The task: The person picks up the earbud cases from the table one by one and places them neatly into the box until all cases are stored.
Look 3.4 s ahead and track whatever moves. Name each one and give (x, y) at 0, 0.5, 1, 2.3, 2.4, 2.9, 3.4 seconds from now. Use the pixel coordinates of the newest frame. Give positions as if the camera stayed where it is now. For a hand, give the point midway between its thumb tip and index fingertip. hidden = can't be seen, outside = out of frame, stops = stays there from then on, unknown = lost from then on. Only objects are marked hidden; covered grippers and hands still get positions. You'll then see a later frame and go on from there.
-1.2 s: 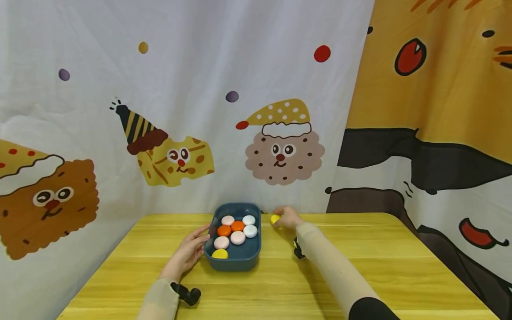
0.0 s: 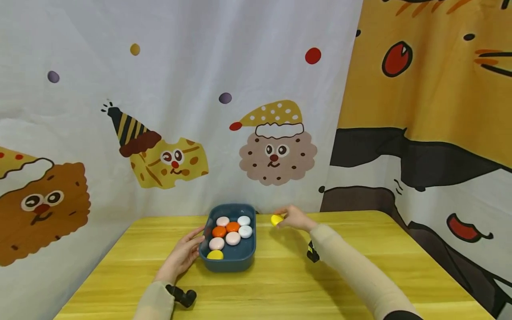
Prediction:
yellow earbud case: (277, 220) (277, 222) (275, 223) (253, 227) (251, 228) (240, 238) (232, 247)
right hand: (276, 222) (276, 223) (273, 224) (251, 229) (249, 231) (239, 242) (230, 252)

